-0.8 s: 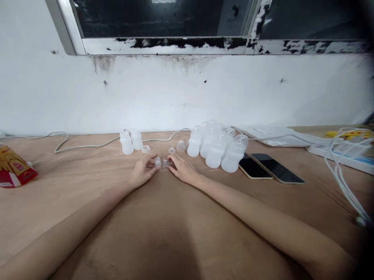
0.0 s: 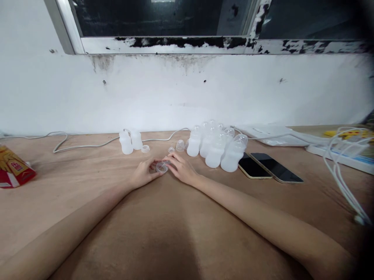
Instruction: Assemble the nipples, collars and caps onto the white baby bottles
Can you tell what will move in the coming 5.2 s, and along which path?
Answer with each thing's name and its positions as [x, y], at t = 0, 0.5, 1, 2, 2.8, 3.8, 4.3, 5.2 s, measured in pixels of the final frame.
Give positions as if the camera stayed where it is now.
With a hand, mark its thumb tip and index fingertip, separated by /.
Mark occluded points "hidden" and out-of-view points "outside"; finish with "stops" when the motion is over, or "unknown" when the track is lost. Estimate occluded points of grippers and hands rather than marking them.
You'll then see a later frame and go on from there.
left hand: [162, 173]/[163, 162] [163, 171]/[162, 158] [163, 171]/[164, 160] [161, 169]/[161, 168] [159, 169]/[161, 168] [159, 169]/[161, 166] [162, 167]/[161, 163] [162, 165]/[160, 161]

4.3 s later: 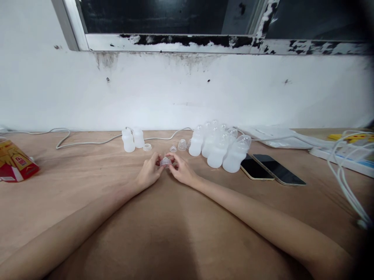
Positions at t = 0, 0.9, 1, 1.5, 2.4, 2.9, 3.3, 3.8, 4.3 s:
white baby bottle: [129, 141] [129, 141] [129, 141] [131, 144] [162, 160] [157, 161] [156, 160] [158, 161] [159, 162]
translucent screw collar: [165, 163] [165, 163] [168, 161] [168, 158] [173, 148] [172, 156] [171, 156] [173, 157] [174, 160]
clear silicone nipple: [165, 161] [166, 163] [168, 160] [169, 157] [175, 146] [177, 154] [176, 155] [178, 156] hidden
left hand: [164, 165]/[163, 162] [164, 164]/[162, 159] [155, 156]/[148, 145] [138, 148]/[133, 143] [165, 168]/[163, 155] [160, 163]/[156, 159] [156, 159]/[156, 158] [157, 159]/[157, 161] [161, 166]/[158, 158]
right hand: [171, 165]/[164, 157] [168, 162]/[162, 158] [169, 159]/[163, 155] [170, 154]/[166, 152] [174, 150]/[173, 142] [173, 163]/[170, 151] [170, 163]/[166, 151] [174, 166]/[165, 154] [171, 153]/[172, 163]

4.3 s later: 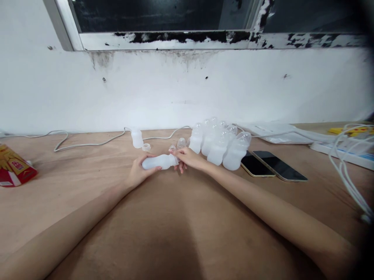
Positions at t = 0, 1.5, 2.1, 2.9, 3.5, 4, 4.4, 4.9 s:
white baby bottle: [158, 163] [158, 162] [157, 161] [157, 162] [147, 152] stops
translucent screw collar: [174, 159] [173, 159] [173, 158] [171, 158] [159, 145] stops
left hand: [160, 167]/[157, 158] [160, 166]/[156, 158] [159, 165]/[157, 157] [160, 167]/[157, 156] [150, 155]/[145, 149] stops
right hand: [170, 152]/[171, 163] [172, 153]/[171, 163] [170, 156]/[167, 158] [169, 148]/[171, 163] [172, 148]/[171, 143] unknown

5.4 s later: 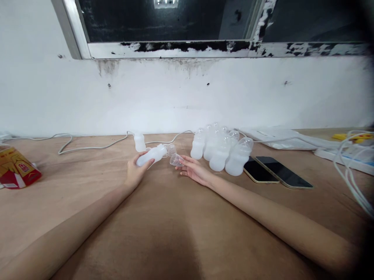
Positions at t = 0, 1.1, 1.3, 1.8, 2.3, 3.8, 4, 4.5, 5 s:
white baby bottle: [151, 156] [157, 165] [158, 165] [159, 168] [172, 169] [204, 154] stops
translucent screw collar: [162, 150] [172, 161] [172, 161] [174, 163] [180, 154] [207, 141] stops
clear silicone nipple: [166, 147] [177, 159] [178, 159] [179, 162] [183, 147] hidden hidden hidden hidden
clear dome cap: [176, 160] [179, 160] [180, 159] [181, 162] [184, 147] [209, 134] stops
left hand: [153, 159]/[148, 154] [160, 169]/[156, 161] [161, 168]/[158, 162] [161, 165]/[163, 168] unknown
right hand: [180, 160]/[177, 157] [179, 164]/[176, 154] [180, 165]/[177, 154] [179, 170]/[173, 157] [181, 153]/[179, 142] [173, 180]/[169, 169] [172, 180]/[169, 169] [172, 178]/[169, 168] [162, 155]/[164, 148]

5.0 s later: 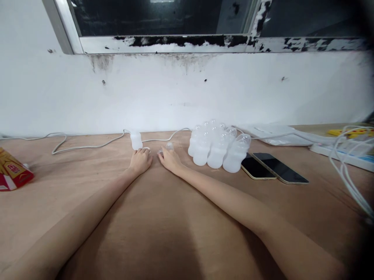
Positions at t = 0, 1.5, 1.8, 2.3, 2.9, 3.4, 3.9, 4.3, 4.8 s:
translucent screw collar: [146, 150] [158, 165] [159, 165] [160, 165] [163, 166] [165, 166] stops
clear silicone nipple: [161, 152] [167, 162] [171, 158] [169, 164] [167, 166] stops
left hand: [152, 155]/[152, 151] [158, 170]/[161, 159] [160, 170]/[160, 160] [161, 171]/[161, 160] [165, 172]/[165, 161] [167, 172]/[169, 158] [165, 166]/[164, 164] stops
right hand: [159, 153]/[161, 146] [172, 168]/[163, 165] [173, 163]/[171, 150] [171, 167]/[166, 152] [166, 169]/[163, 159] [166, 164]/[163, 159] [167, 164]/[166, 163] [166, 166]/[166, 167] [167, 164]/[163, 164]

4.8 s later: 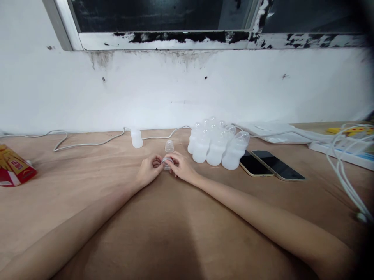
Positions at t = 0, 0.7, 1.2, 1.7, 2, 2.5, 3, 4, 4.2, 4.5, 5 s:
white baby bottle: [137, 138] [137, 138] [137, 138] [137, 138] [137, 138] [137, 138] [137, 138] [137, 138] [137, 138] [136, 138] [157, 154]
translucent screw collar: [167, 163] [166, 164] [166, 164] [166, 163] [165, 165] [165, 164] [164, 163] [166, 165] [170, 162] [169, 161] [172, 157]
clear silicone nipple: [166, 164] [166, 165] [166, 166] [166, 164] [165, 166] [165, 165] [164, 164] [166, 165] [170, 162] [169, 161] [172, 156]
left hand: [165, 164]/[163, 163] [164, 163]/[163, 163] [163, 163]/[162, 164] [164, 163]/[163, 163] [164, 162]/[164, 163] [163, 163]/[163, 163] [163, 162]/[163, 162] [162, 163]/[162, 160] [143, 146]/[136, 141] [140, 139]/[132, 132] [160, 161]/[158, 151]
right hand: [166, 161]/[163, 161] [166, 162]/[163, 163] [165, 164]/[163, 161] [168, 161]/[163, 161] [167, 161]/[163, 162] [168, 163]/[162, 162] [169, 164]/[163, 162] [168, 163]/[162, 161] [169, 161]/[165, 159] [168, 160]/[164, 156] [174, 150]/[168, 151]

